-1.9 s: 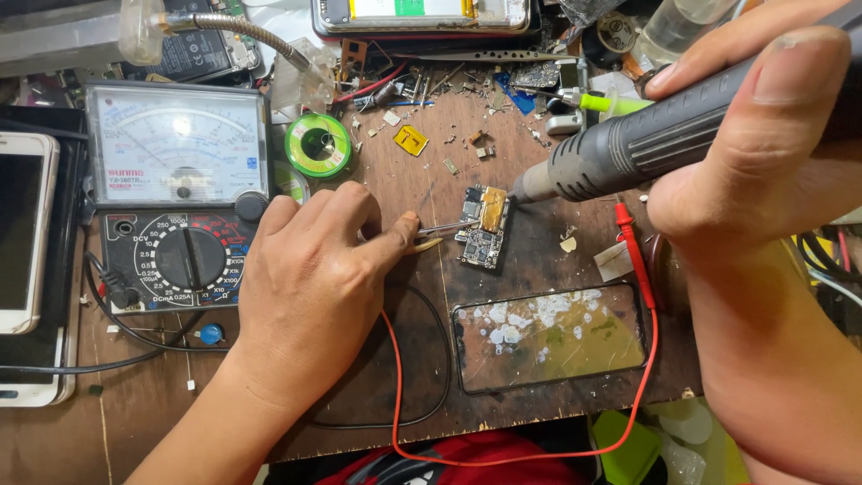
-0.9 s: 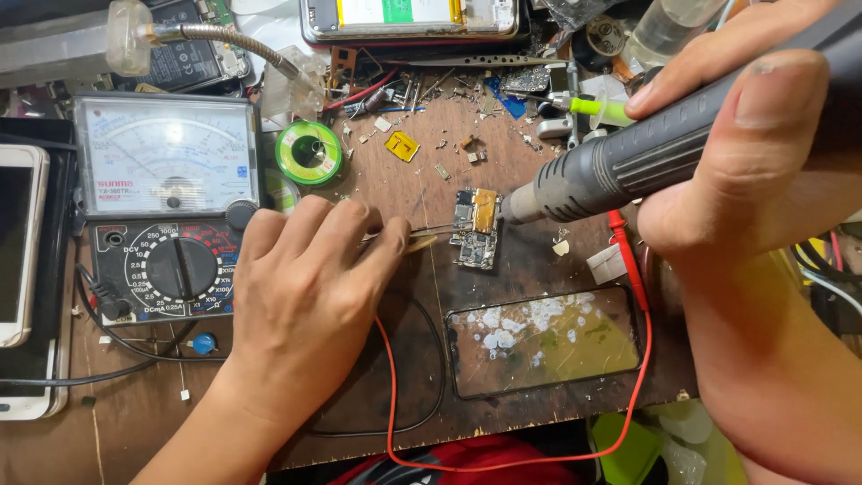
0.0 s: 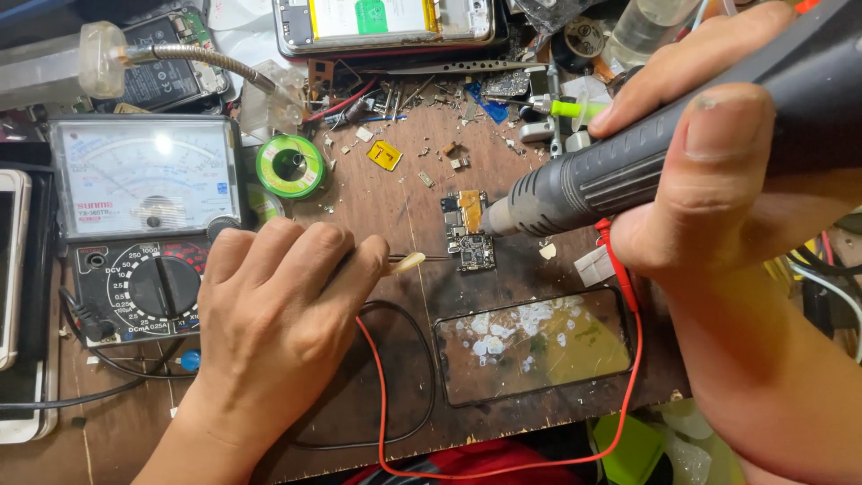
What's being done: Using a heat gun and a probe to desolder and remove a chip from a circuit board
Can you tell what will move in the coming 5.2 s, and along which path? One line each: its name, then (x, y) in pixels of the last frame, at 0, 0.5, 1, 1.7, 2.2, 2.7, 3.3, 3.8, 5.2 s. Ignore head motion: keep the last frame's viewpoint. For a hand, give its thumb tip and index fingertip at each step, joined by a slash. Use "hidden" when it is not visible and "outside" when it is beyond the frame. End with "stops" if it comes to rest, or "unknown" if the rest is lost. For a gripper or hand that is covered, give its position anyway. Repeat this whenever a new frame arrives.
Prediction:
gray heat gun: (653, 159) (654, 155) (653, 155) (653, 154) (650, 155) (616, 98) (598, 118) (606, 87) (601, 128)
metal tweezers: (401, 259) (424, 269) (407, 258) (441, 231) (442, 231) (440, 228) stops
left hand: (376, 236)/(369, 253) (400, 248)/(389, 264) (377, 236)/(377, 257) (397, 204)/(399, 242) (390, 204)/(400, 243) (409, 208)/(398, 240) (391, 206)/(400, 236) (396, 205)/(400, 234) (413, 202)/(400, 231)
right hand: (688, 67)/(623, 133) (692, 63)/(626, 130) (698, 65)/(628, 133) (708, 57)/(632, 128) (699, 60)/(625, 131) outside/(602, 84) outside/(584, 100) outside/(605, 71) outside/(587, 80)

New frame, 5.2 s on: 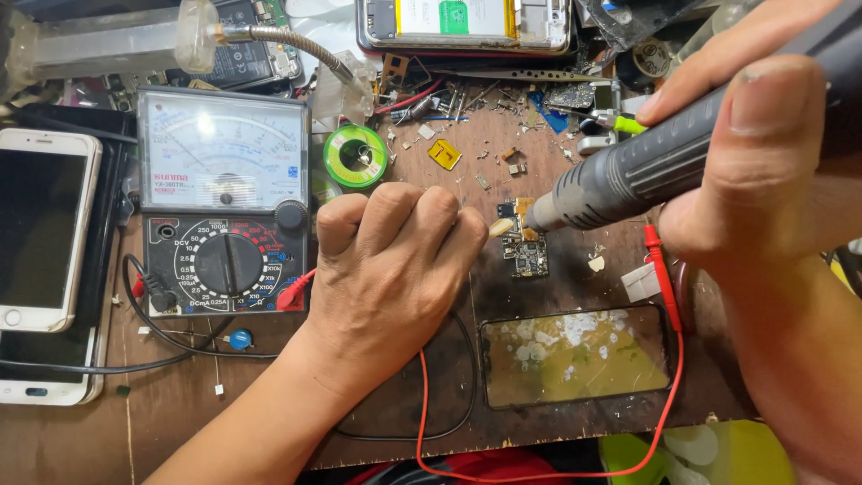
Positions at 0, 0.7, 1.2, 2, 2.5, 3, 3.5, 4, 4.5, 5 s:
gray heat gun: (680, 151) (692, 154) (684, 113) (693, 143) (703, 150) (702, 149) (692, 142) (687, 123) (696, 154) (692, 139)
metal tweezers: (497, 230) (497, 232) (497, 236) (484, 241) (482, 245) (520, 260) (504, 243) (507, 241) (508, 239) (487, 236)
left hand: (474, 207)/(458, 233) (456, 205)/(457, 235) (455, 208)/(458, 238) (433, 217)/(440, 248) (466, 228)/(435, 259) (472, 256)/(472, 272) (446, 238)/(456, 263) (448, 231)/(457, 265) (450, 226)/(460, 262) (454, 222)/(452, 239)
right hand: (760, 11)/(664, 102) (780, 32)/(686, 111) outside/(676, 94) (764, 28)/(673, 124) (784, 41)/(684, 131) (781, 37)/(684, 125) (771, 27)/(678, 118) (774, 10)/(680, 105) (782, 40)/(684, 126) (779, 21)/(677, 111)

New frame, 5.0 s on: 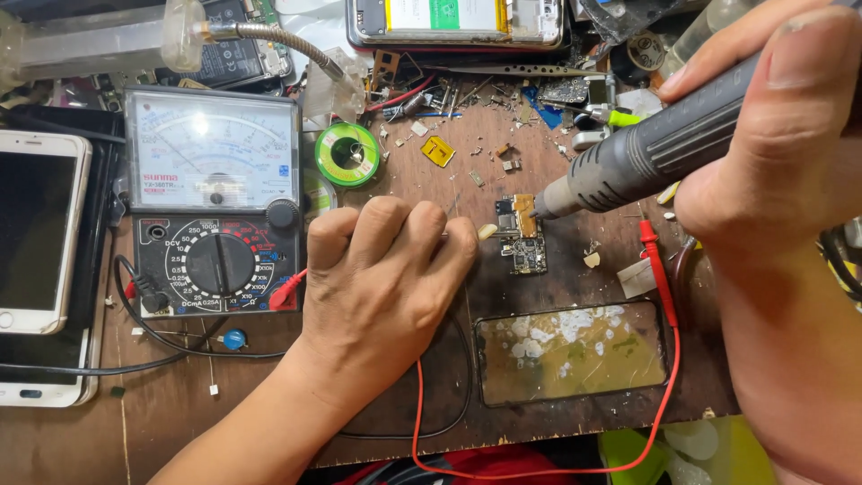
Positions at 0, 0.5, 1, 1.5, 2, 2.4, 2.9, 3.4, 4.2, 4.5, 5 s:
gray heat gun: (694, 132) (684, 115) (675, 112) (683, 134) (681, 148) (682, 147) (679, 141) (696, 158) (708, 153) stops
left hand: (452, 219)/(451, 237) (431, 231)/(446, 239) (421, 234)/(442, 251) (424, 241)/(446, 250) (422, 246)/(451, 258) (428, 245)/(448, 263) (419, 245)/(448, 261) (431, 245)/(450, 258) (453, 230)/(436, 248) (467, 222)/(435, 245) (457, 222)/(437, 244)
right hand: (783, 8)/(678, 103) outside/(679, 91) outside/(682, 74) (795, 20)/(700, 93) (799, 72)/(708, 97) (794, 54)/(706, 97) (802, 38)/(702, 98) (812, 102)/(731, 102) (802, 62)/(730, 131) (797, 60)/(729, 133) (791, 63)/(731, 136)

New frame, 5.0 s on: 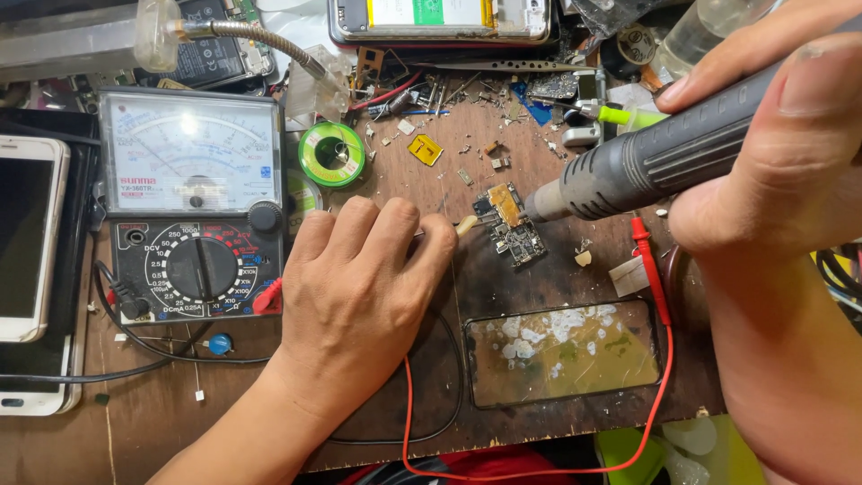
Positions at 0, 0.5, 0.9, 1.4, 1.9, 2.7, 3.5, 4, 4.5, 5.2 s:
gray heat gun: (694, 141) (690, 145) (691, 143) (693, 146) (692, 148) (689, 145) (695, 130) (697, 133) (703, 132) (697, 124)
metal tweezers: (466, 225) (467, 226) (471, 231) (481, 253) (487, 259) (475, 244) (467, 229) (463, 223) (466, 226) (469, 228)
left hand: (443, 217)/(422, 240) (439, 215)/(422, 245) (451, 219)/(425, 250) (442, 233)/(442, 250) (446, 240)/(448, 256) (449, 231)/(434, 249) (446, 218)/(425, 232) (452, 223)/(426, 227) (453, 225)/(432, 230) (450, 222)/(429, 238)
right hand: (780, 48)/(721, 125) (780, 53)/(724, 130) (778, 56)/(730, 129) (761, 61)/(730, 125) (755, 73)/(732, 129) (764, 67)/(728, 124) (774, 42)/(716, 111) (777, 39)/(712, 117) (797, 29)/(725, 112) (782, 18)/(710, 105)

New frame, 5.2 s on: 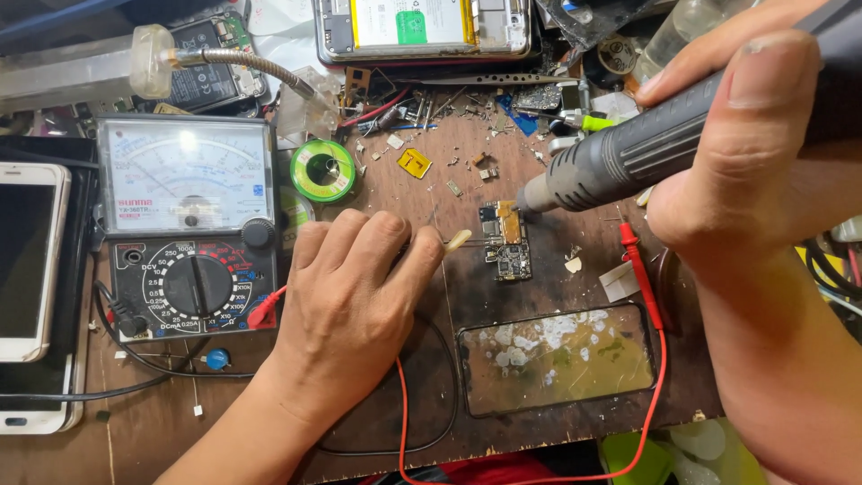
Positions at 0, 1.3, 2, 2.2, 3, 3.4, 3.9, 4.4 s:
gray heat gun: (673, 135) (667, 153) (664, 151) (664, 151) (660, 152) (661, 152) (660, 145) (649, 140)
metal tweezers: (458, 241) (484, 245) (462, 248) (462, 248) (464, 247) (461, 247) stops
left hand: (439, 236)/(419, 251) (442, 241)/(446, 252) (418, 240)/(422, 259) (401, 241)/(417, 263) (411, 244)/(422, 270) (415, 239)/(417, 269) (402, 238)/(408, 266) (402, 238)/(408, 268)
right hand: (745, 34)/(686, 116) (743, 61)/(682, 138) (739, 53)/(675, 134) (737, 56)/(676, 133) (731, 60)/(671, 140) (730, 49)/(670, 133) (719, 36)/(659, 125) (703, 40)/(647, 129)

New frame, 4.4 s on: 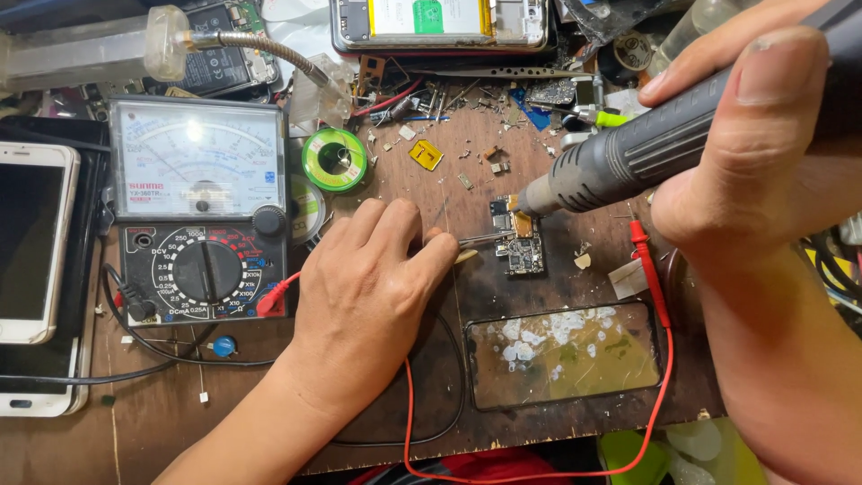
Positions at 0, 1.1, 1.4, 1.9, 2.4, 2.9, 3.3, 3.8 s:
gray heat gun: (673, 135) (631, 115) (639, 104) (655, 127) (671, 151) (686, 157) (686, 152) (696, 149)
left hand: (415, 229)/(421, 259) (414, 227)/(417, 264) (412, 228)/(417, 265) (415, 225)/(417, 264) (413, 231)/(419, 262) (416, 238)/(422, 254) (431, 234)/(412, 258) (440, 238)/(414, 263)
right hand: (736, 34)/(669, 124) outside/(640, 97) outside/(644, 87) (731, 0)/(655, 94) (765, 49)/(703, 81) (780, 75)/(722, 70) (788, 61)/(717, 108) (800, 67)/(743, 51)

